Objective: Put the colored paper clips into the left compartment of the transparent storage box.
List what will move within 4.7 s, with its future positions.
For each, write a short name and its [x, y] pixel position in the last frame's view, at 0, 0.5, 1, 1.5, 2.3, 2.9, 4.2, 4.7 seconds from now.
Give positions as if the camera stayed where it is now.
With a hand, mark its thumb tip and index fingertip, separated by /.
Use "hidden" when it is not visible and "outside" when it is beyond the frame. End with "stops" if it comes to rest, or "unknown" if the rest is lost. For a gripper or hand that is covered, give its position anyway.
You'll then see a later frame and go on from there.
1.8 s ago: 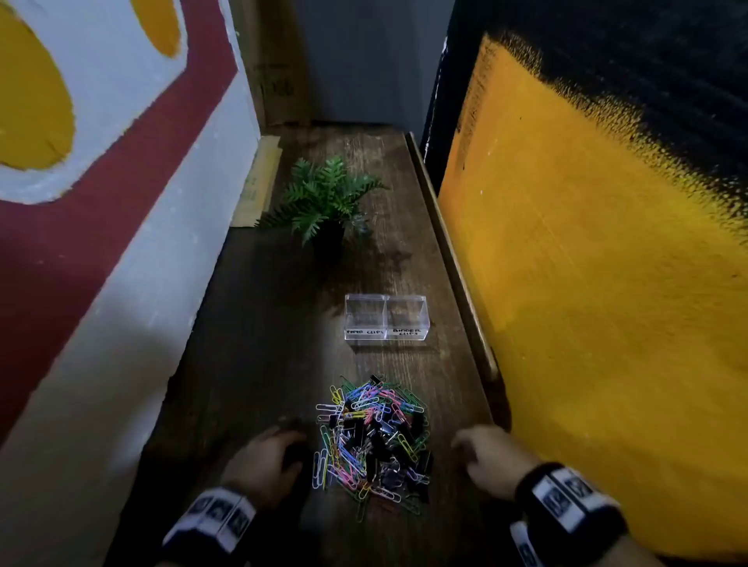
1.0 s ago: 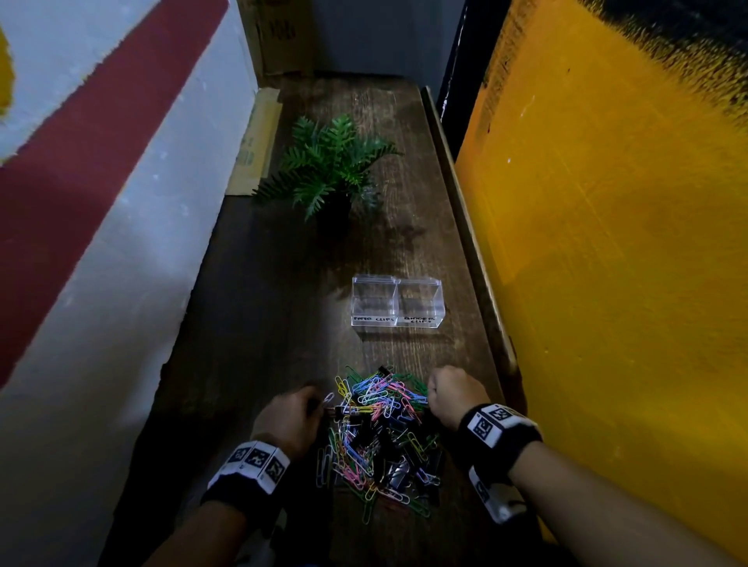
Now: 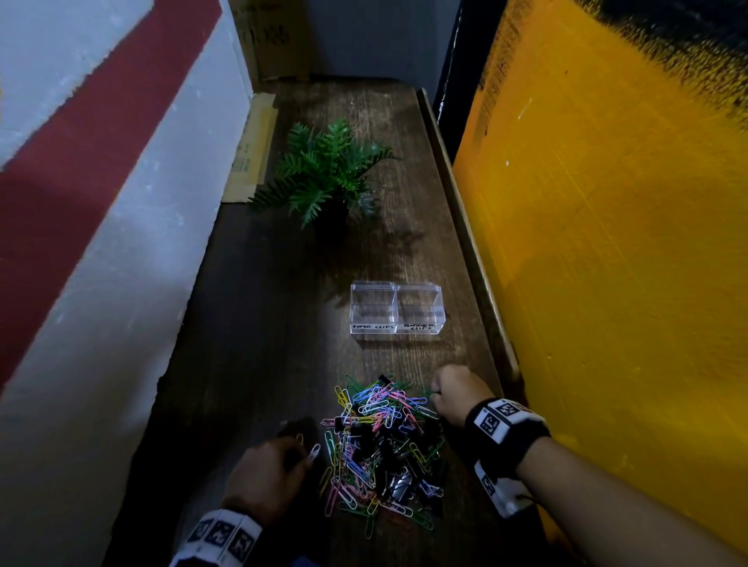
white paper clip: [299, 440] [344, 345] [379, 310] [355, 313] stops
white paper clip: [313, 452] [347, 348] [382, 312] [387, 315] stops
green paper clip: hidden hidden hidden [428, 396] [425, 362] [366, 319] stops
yellow paper clip: hidden hidden hidden hidden [323, 481] hidden [295, 480] [346, 332]
white paper clip: hidden hidden hidden hidden hidden hidden [426, 401] [440, 408]
left hand: [317, 457]/[312, 462] [342, 356]/[336, 356] [374, 304]/[377, 297] [307, 416]/[308, 397] [306, 443]/[302, 437] [337, 486]/[332, 476] [303, 488]/[302, 468] [341, 346]/[343, 339]
right hand: [435, 395]/[440, 400] [427, 395]/[429, 385] [438, 392]/[431, 384] [435, 398]/[429, 391] [423, 370]/[420, 367] [382, 326]/[377, 310] [442, 411]/[430, 406] [446, 409]/[445, 415]

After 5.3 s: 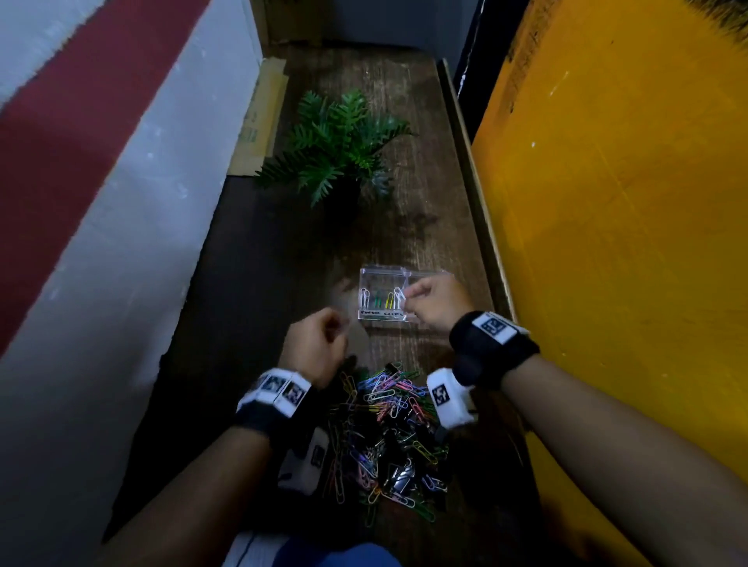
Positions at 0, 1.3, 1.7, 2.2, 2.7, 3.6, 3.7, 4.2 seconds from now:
white paper clip: [400, 296] [380, 300] [380, 300] [380, 300] [380, 300] hidden hidden hidden
pink paper clip: [401, 499] [401, 499] [401, 499] [396, 500] [390, 417] [380, 296] [384, 296] [387, 297]
left hand: [344, 337]/[350, 328] [314, 482]/[317, 471] [340, 488]/[334, 479] [331, 489]/[326, 487] [371, 319]/[376, 315] [358, 420]/[360, 407] [360, 439]/[362, 421] [377, 525]/[357, 506]
right hand: [401, 308]/[403, 305] [421, 512]/[420, 502] [426, 530]/[410, 507] [405, 526]/[409, 525] [421, 462]/[418, 457] [389, 296]/[380, 290] [388, 299]/[378, 289] [415, 496]/[407, 488]

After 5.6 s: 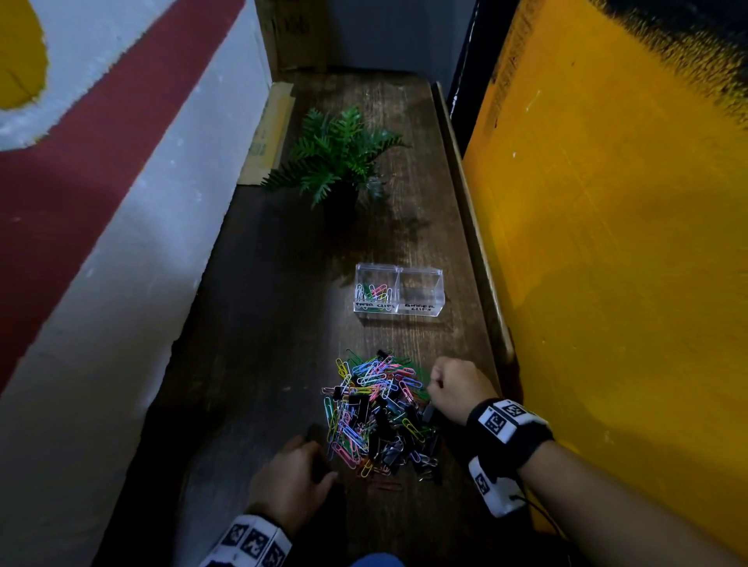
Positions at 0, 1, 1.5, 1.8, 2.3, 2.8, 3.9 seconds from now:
green paper clip: [421, 390] [419, 363] [394, 307] [388, 286] [372, 295] [372, 295] hidden
left hand: [341, 469]/[328, 460] [306, 491]/[306, 489] [363, 308]/[362, 308] [376, 290]/[377, 291] [341, 376]/[340, 376] [338, 413]/[333, 414] [311, 454]/[309, 440]
right hand: [435, 382]/[437, 386] [422, 372]/[428, 374] [402, 308]/[406, 310] [391, 288]/[392, 290] [386, 303]/[382, 293] [367, 486]/[362, 480] [373, 445]/[367, 436]

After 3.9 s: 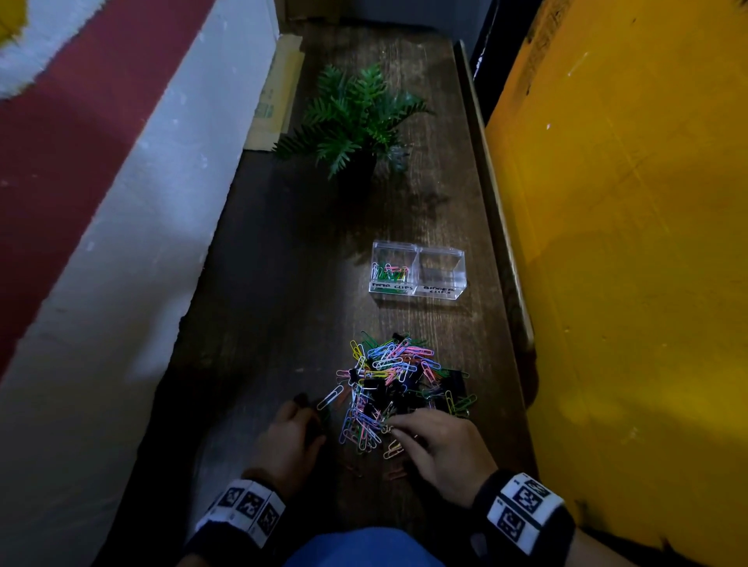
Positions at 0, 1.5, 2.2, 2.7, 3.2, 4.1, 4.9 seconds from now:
yellow paper clip: [387, 423] [388, 273] [388, 273] [388, 273] [388, 273] hidden hidden
light pink paper clip: [332, 395] [336, 391] [342, 449] [353, 477] [353, 475] [384, 271] hidden
orange paper clip: hidden [399, 447] [399, 447] [392, 450] [387, 443] [406, 279] [392, 267]
left hand: [326, 437]/[323, 422] [329, 398]/[331, 388] [321, 460]/[325, 454] [347, 485]/[352, 469] [348, 475]/[342, 465] [379, 278]/[380, 273] [335, 393]/[338, 377]
right hand: [393, 434]/[387, 424] [400, 274]/[390, 261] [408, 500]/[408, 491] [406, 470]/[404, 461] [412, 478]/[402, 462] [414, 288]/[410, 283] [409, 398]/[403, 387]

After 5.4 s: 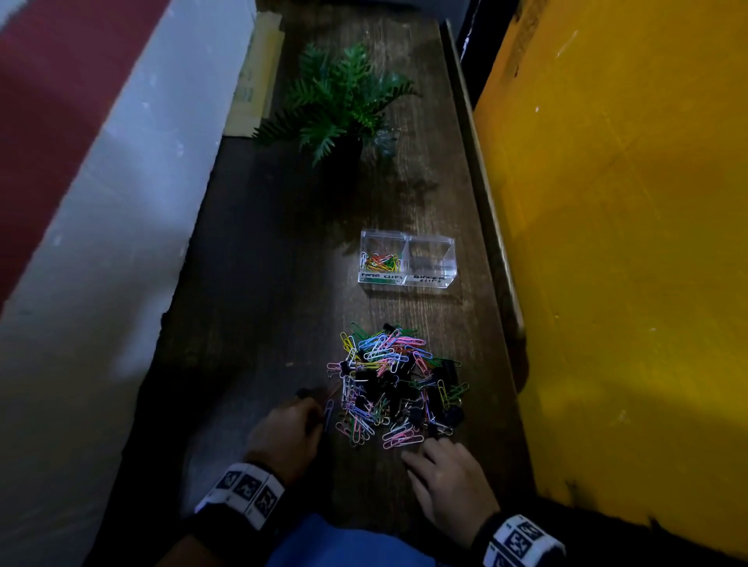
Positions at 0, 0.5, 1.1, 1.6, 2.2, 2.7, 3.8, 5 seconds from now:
blue paper clip: [328, 412] [314, 431] [328, 394] [344, 349] [364, 294] hidden hidden hidden
pink paper clip: [403, 440] [403, 440] [404, 468] [394, 467] [388, 345] [383, 252] [383, 261] hidden
white paper clip: hidden hidden hidden hidden hidden [397, 427] [396, 460] [389, 456]
left hand: [324, 422]/[324, 414] [311, 439]/[308, 432] [325, 402]/[328, 385] [321, 406]/[319, 404] [357, 305]/[357, 301] [353, 294]/[356, 284] [345, 445]/[339, 442] [364, 326]/[355, 328]
right hand: [411, 484]/[405, 466] [417, 489]/[412, 459] [411, 499]/[413, 483] [399, 494]/[403, 478] [407, 457]/[403, 451] [390, 254]/[387, 252] [410, 479]/[405, 473] [414, 481]/[407, 467]

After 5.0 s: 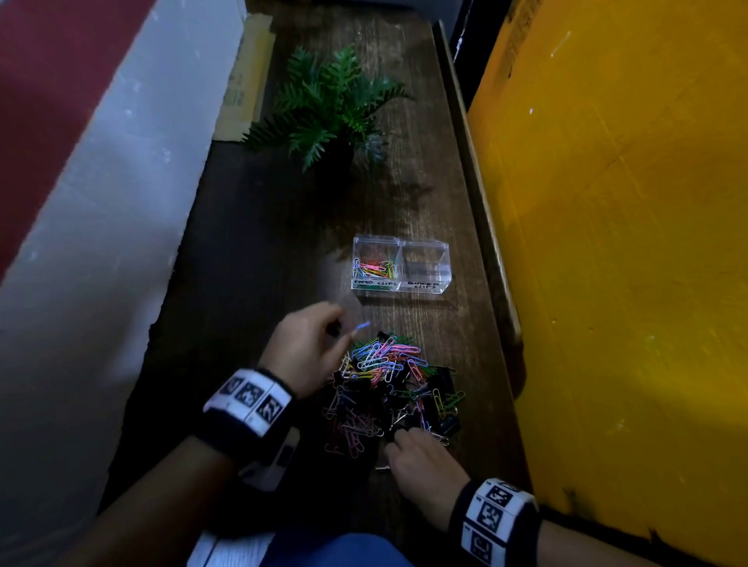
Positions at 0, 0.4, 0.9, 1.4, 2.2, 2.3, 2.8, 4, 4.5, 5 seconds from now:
blue paper clip: [361, 327] [383, 251] hidden hidden hidden hidden hidden hidden hidden hidden
white paper clip: [383, 468] [385, 400] [371, 256] [368, 268] [368, 268] [368, 268] [368, 268] hidden hidden hidden
blue paper clip: hidden hidden hidden hidden hidden [372, 342] [370, 330] [367, 263] hidden hidden
pink paper clip: hidden hidden hidden hidden [405, 346] [406, 345] [412, 332] [380, 228] [374, 260] [374, 260]
left hand: [356, 337]/[347, 339] [373, 255]/[374, 255] [344, 351]/[347, 345] [335, 370]/[338, 370] [369, 340]/[366, 340] [369, 343]/[364, 341] [361, 330]/[367, 323] [354, 279]/[360, 270] [326, 367]/[332, 355] [329, 363]/[334, 354]
right hand: [409, 494]/[402, 479] [391, 407]/[389, 406] [376, 261]/[372, 257] [410, 331]/[404, 330] [416, 350]/[406, 337] [418, 348]/[407, 337] [424, 332]/[420, 334] [390, 237]/[386, 235] [378, 271]/[374, 272] [405, 302]/[400, 299]

